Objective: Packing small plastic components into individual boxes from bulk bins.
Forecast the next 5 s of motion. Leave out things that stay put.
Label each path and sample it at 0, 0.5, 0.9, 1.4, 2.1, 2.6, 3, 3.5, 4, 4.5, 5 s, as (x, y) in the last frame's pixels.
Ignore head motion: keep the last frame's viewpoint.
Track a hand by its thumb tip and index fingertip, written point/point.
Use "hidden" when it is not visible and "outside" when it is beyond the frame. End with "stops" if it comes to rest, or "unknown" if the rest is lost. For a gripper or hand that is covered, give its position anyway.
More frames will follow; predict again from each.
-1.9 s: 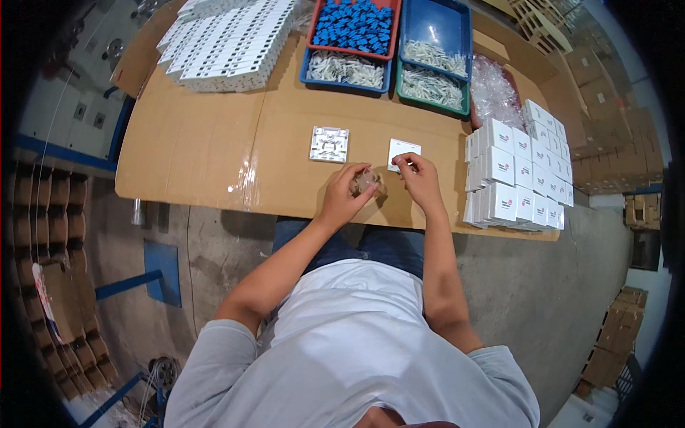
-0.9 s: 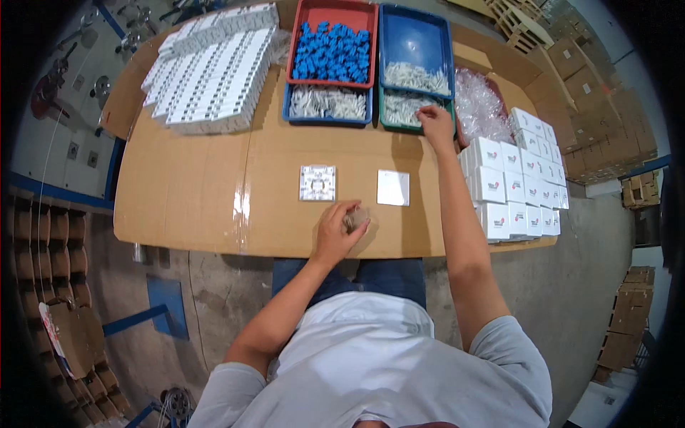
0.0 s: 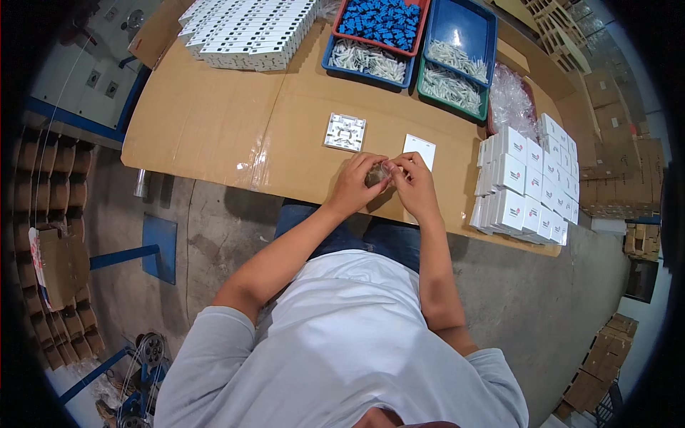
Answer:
small white plastic part: hidden hidden hidden hidden hidden (383, 56) (403, 136) (391, 162) hidden hidden hidden
right hand: (391, 166)/(389, 164) (384, 164)/(383, 167) (384, 164)/(381, 170) (403, 139)/(401, 139) (363, 67)/(363, 62) (382, 59)/(383, 55) (398, 134)/(398, 130) (386, 164)/(387, 161) (414, 152)/(414, 151) (446, 67)/(448, 66) (429, 57)/(431, 53)

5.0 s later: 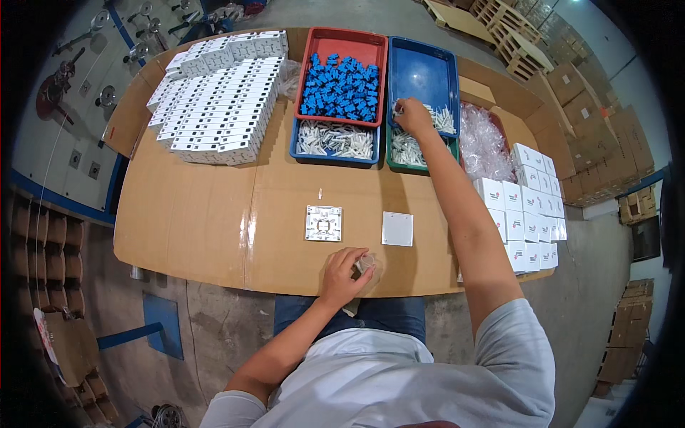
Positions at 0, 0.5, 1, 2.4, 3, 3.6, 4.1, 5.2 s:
small clear plastic bag: (365, 264) (366, 265) (365, 263) (360, 254) (361, 258) (365, 264) (356, 258) (364, 279)
small white plastic part: hidden (419, 105) (412, 105) (368, 243) hidden hidden hidden hidden
small white plastic part: hidden hidden hidden hidden hidden (451, 158) (410, 224) (372, 270)
left hand: (370, 267)/(365, 251) (372, 268)/(366, 251) (371, 266)/(366, 250) (368, 259)/(362, 242) (371, 260)/(365, 245) (374, 264)/(368, 249) (348, 245)/(361, 239) (355, 260)/(377, 267)
right hand: (397, 117)/(399, 111) (416, 106)/(417, 102) (410, 112)/(412, 107) (367, 245)/(366, 243) (410, 191)/(411, 187) (454, 161)/(453, 159) (415, 222)/(411, 214) (376, 278)/(377, 272)

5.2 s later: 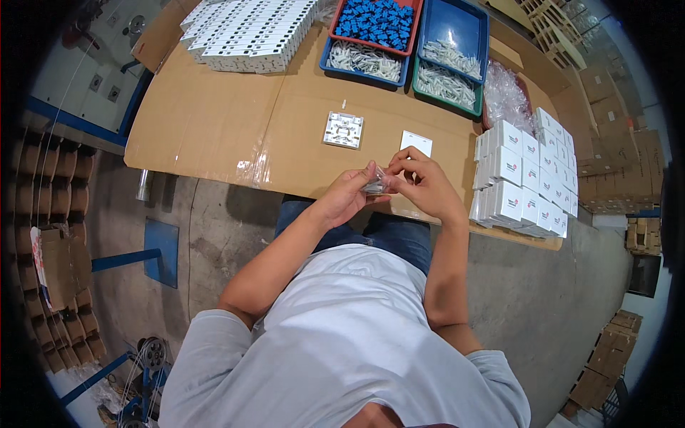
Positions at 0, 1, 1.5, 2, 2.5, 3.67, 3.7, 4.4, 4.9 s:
small clear plastic bag: (376, 183) (380, 166) (377, 163) (376, 165) (374, 170) (366, 196) (365, 194) (341, 132) (345, 131)
left hand: (369, 161)/(390, 176) (372, 160)/(377, 157) (368, 158)/(373, 157) (369, 159)/(374, 157) (368, 162)/(372, 159) (364, 184)/(368, 181) (363, 187)/(368, 187) (337, 133)/(334, 130) (341, 131)/(337, 129)
right hand: (388, 181)/(390, 176) (398, 166)/(396, 162) (392, 166)/(392, 163) (388, 166)/(389, 164) (380, 169)/(382, 163) (378, 192)/(374, 186) (378, 194)/(373, 188) (352, 137)/(350, 134) (353, 134)/(353, 134)

